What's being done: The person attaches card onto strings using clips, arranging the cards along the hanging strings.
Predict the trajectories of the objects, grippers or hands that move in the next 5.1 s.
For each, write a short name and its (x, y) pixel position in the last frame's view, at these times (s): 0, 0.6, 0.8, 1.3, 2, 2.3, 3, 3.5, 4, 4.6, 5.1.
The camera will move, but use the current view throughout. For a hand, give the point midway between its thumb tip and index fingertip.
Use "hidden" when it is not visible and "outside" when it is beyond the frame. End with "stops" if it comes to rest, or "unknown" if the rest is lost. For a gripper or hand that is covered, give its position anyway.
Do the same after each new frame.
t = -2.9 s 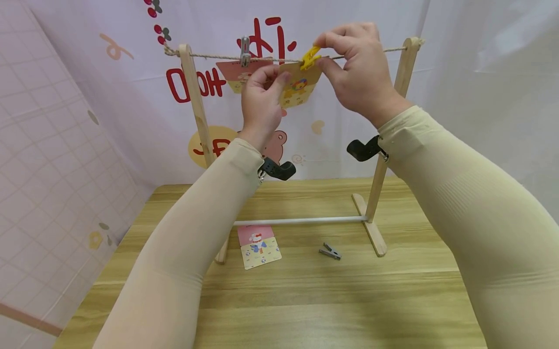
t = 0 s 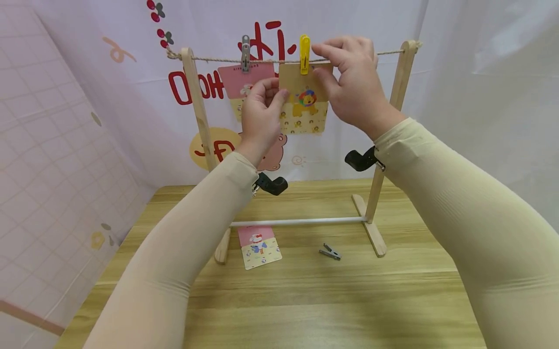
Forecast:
pink rabbit card: (259, 247) (259, 247) (259, 247) (259, 247) (259, 247) (259, 247) (259, 247) (265, 247) (272, 250) (270, 253) (271, 254)
left hand: (286, 84) (281, 94) (278, 101) (273, 131) (275, 181) (275, 200) (267, 237) (263, 253) (270, 262) (269, 252) (268, 250)
right hand: (313, 57) (315, 85) (317, 96) (320, 126) (323, 170) (319, 190) (322, 234) (327, 250) stops

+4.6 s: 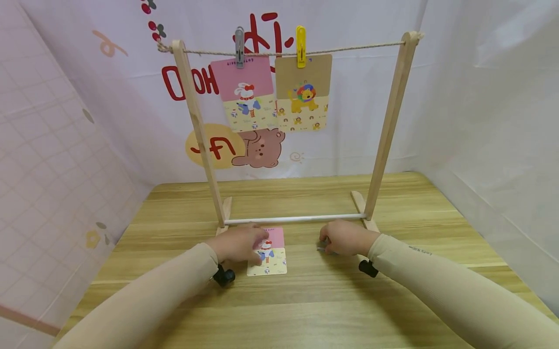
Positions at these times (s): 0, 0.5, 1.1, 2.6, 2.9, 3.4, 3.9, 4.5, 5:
pink rabbit card: (267, 252) (268, 253) (269, 256) (270, 257) (270, 257) (272, 254) (274, 249) (282, 234) (283, 224)
grey clip: (323, 245) (323, 245) (322, 245) (323, 246) (323, 245) (324, 240) (324, 234) (325, 224) (322, 218)
left hand: (267, 250) (266, 248) (263, 249) (259, 252) (260, 252) (265, 242) (268, 230) (271, 223) (274, 219)
right hand: (325, 249) (324, 251) (322, 252) (323, 251) (322, 251) (324, 249) (326, 242) (324, 230) (320, 223)

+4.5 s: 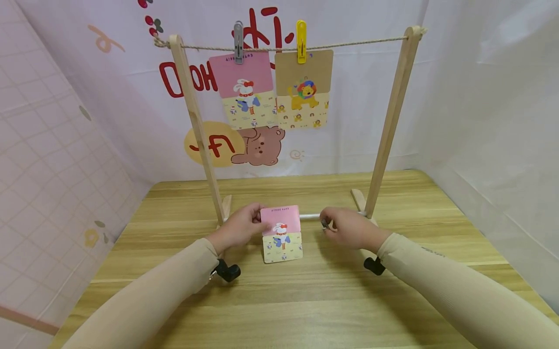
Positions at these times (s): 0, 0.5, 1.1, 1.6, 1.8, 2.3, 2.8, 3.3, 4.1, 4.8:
pink rabbit card: (282, 234) (283, 224) (283, 211) (286, 202) (289, 199) (294, 187) (299, 179) (312, 171) (327, 157) (339, 142)
grey clip: (326, 223) (322, 217) (322, 209) (324, 200) (325, 197) (330, 187) (334, 180) (339, 174) (349, 158) (361, 146)
left hand: (271, 222) (274, 217) (274, 209) (276, 202) (278, 199) (284, 188) (290, 180) (300, 172) (316, 157) (325, 142)
right hand: (324, 229) (321, 222) (322, 213) (325, 205) (327, 202) (334, 191) (338, 184) (344, 178) (356, 163) (365, 149)

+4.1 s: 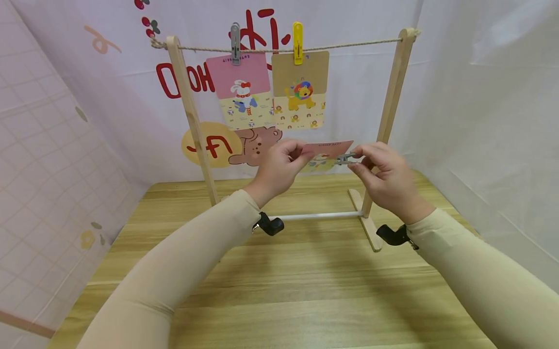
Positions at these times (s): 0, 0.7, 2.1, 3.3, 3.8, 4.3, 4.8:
pink rabbit card: (324, 157) (335, 142) (349, 113) (351, 88) (353, 82) (349, 77) (349, 75)
grey clip: (346, 158) (357, 146) (371, 111) (375, 67) (376, 47) (373, 39) (369, 38)
left hand: (313, 157) (322, 142) (339, 108) (344, 80) (345, 71) (343, 67) (343, 65)
right hand: (352, 163) (362, 149) (379, 115) (385, 70) (388, 45) (382, 37) (379, 33)

